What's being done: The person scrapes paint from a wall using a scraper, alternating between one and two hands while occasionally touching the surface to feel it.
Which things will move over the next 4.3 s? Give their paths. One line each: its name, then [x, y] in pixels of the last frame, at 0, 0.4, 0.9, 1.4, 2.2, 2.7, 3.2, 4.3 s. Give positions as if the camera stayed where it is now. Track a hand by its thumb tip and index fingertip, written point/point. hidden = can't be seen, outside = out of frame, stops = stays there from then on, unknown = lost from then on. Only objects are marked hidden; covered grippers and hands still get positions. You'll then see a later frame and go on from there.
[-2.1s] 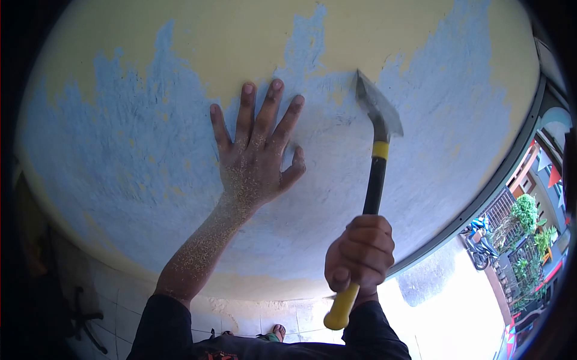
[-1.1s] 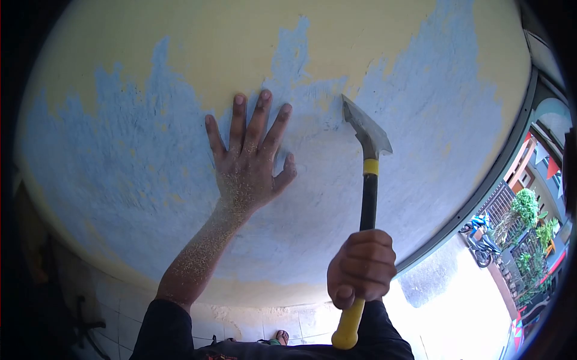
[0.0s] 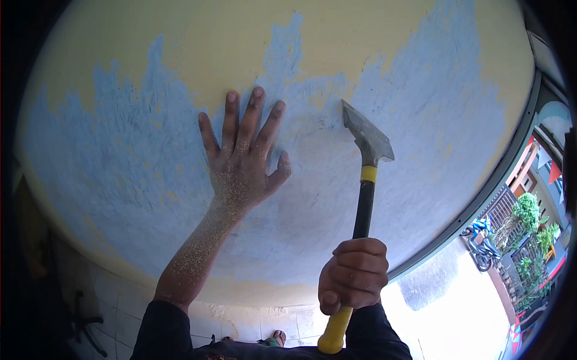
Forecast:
paint scraper with black and yellow handle: [367, 193] [359, 185] [360, 205] [364, 190] [345, 187] [337, 240] [330, 274] [347, 215]
right hand: [323, 274]/[335, 277] [324, 274]/[338, 275] [313, 292]/[329, 290] [329, 279]/[337, 276] [302, 272]/[315, 272] unknown

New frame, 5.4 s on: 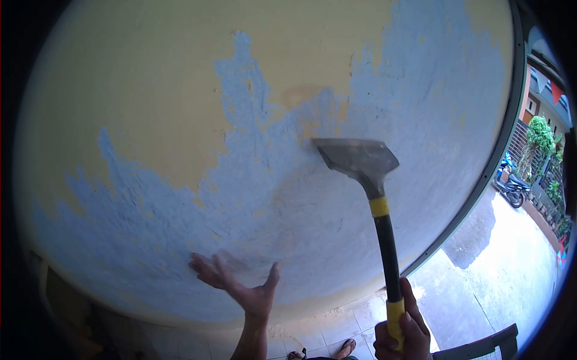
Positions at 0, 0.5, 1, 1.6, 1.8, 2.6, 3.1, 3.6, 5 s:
paint scraper with black and yellow handle: [384, 230] [381, 224] [377, 223] [376, 225] [376, 222] [386, 212] [384, 210] [383, 206] [407, 185]
left hand: [282, 268]/[215, 252] [286, 206]/[239, 140] [283, 204]/[238, 140] unknown
right hand: [408, 312]/[399, 278] [411, 300]/[397, 268] [408, 305]/[394, 272] [405, 315]/[389, 283] [407, 317]/[392, 284] [418, 307]/[401, 277] [414, 307]/[398, 275] [418, 306]/[401, 273] [441, 285]/[422, 254]

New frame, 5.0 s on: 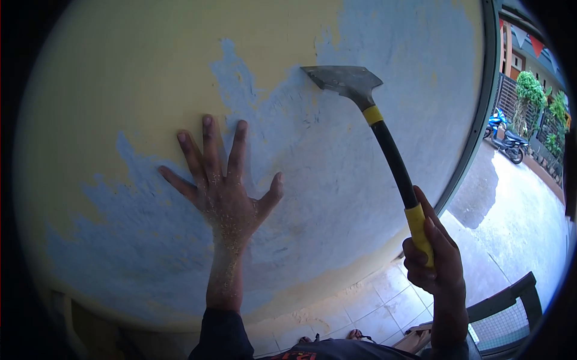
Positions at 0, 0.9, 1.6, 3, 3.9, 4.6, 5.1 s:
paint scraper with black and yellow handle: [382, 137] [393, 145] [393, 125] [424, 243] [412, 300] [409, 292] [485, 278]
right hand: [433, 221]/[411, 197] [441, 217]/[418, 195] [443, 212]/[420, 187] [412, 296]/[400, 280] [409, 306]/[408, 309] [418, 310]/[408, 309] [470, 304]/[468, 315]

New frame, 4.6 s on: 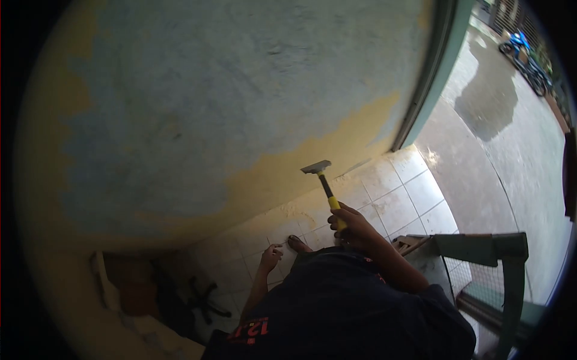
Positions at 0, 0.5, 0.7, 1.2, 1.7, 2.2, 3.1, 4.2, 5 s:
paint scraper with black and yellow handle: [325, 185] [364, 191] [197, 270] [102, 231] [188, 211] [243, 195] [350, 123] [294, 13] [358, 18]
left hand: [280, 250]/[278, 245] [275, 285]/[274, 285] [258, 270]/[259, 269] [231, 294]/[234, 295] [239, 289]/[240, 291] [235, 189]/[241, 182] [273, 136]/[275, 132] [249, 117]/[251, 116] [298, 59]/[282, 51]
right hand: [333, 212]/[328, 208] [327, 231]/[329, 251] [186, 318]/[217, 335] [121, 267]/[122, 267] [192, 252]/[195, 246] [240, 225]/[245, 221] [338, 146]/[340, 147] [302, 56]/[311, 37] [370, 48]/[369, 40]

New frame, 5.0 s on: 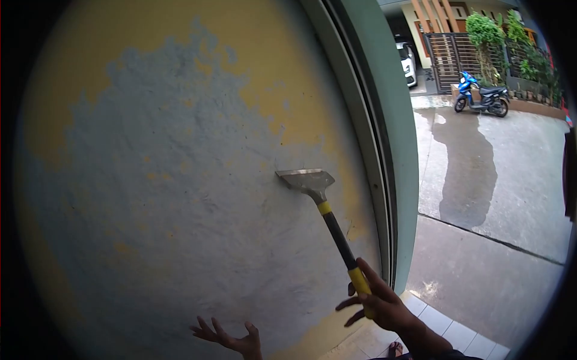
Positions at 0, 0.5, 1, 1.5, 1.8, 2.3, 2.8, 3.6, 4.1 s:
paint scraper with black and yellow handle: [332, 225] [339, 215] [350, 200] [352, 193] [349, 192] [349, 194] [343, 187] [311, 201] [308, 203]
left hand: [244, 319]/[211, 316] [239, 249]/[231, 215] [234, 251]/[230, 217] [233, 248]/[231, 216] [231, 249]/[228, 215] [231, 250]/[227, 216] [233, 242]/[228, 212] [297, 257]/[302, 231] [333, 223]/[333, 203]
right hand: [362, 295]/[359, 262] [378, 272]/[365, 249] [394, 252]/[381, 231] [398, 242]/[383, 222] [398, 241]/[383, 223] [395, 242]/[386, 227] [395, 233]/[378, 217] [369, 260]/[350, 234] [373, 255]/[349, 232]

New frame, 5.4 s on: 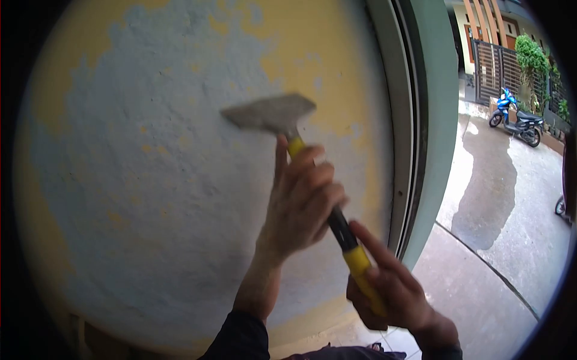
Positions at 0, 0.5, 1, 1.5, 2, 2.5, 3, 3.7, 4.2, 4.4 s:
paint scraper with black and yellow handle: [316, 180] [338, 256] [329, 236] [325, 224] [319, 219] [313, 218] [310, 215] [300, 214] [294, 199] [292, 190]
left hand: [350, 197]/[340, 192] [361, 270]/[356, 270] [355, 232]/[342, 244] [345, 218]/[333, 235] [342, 224]/[330, 229] [335, 214]/[323, 223] [332, 213]/[319, 223] [330, 208]/[310, 221] [321, 198]/[306, 207] [316, 194]/[300, 202]
right hand: [373, 269]/[350, 231] [375, 319]/[361, 293] [369, 313]/[369, 278] [370, 308]/[364, 276] [368, 314]/[357, 278] [352, 306]/[345, 269] [351, 308]/[343, 270] [344, 320]/[334, 276] [347, 310]/[335, 263] [343, 308]/[329, 256]

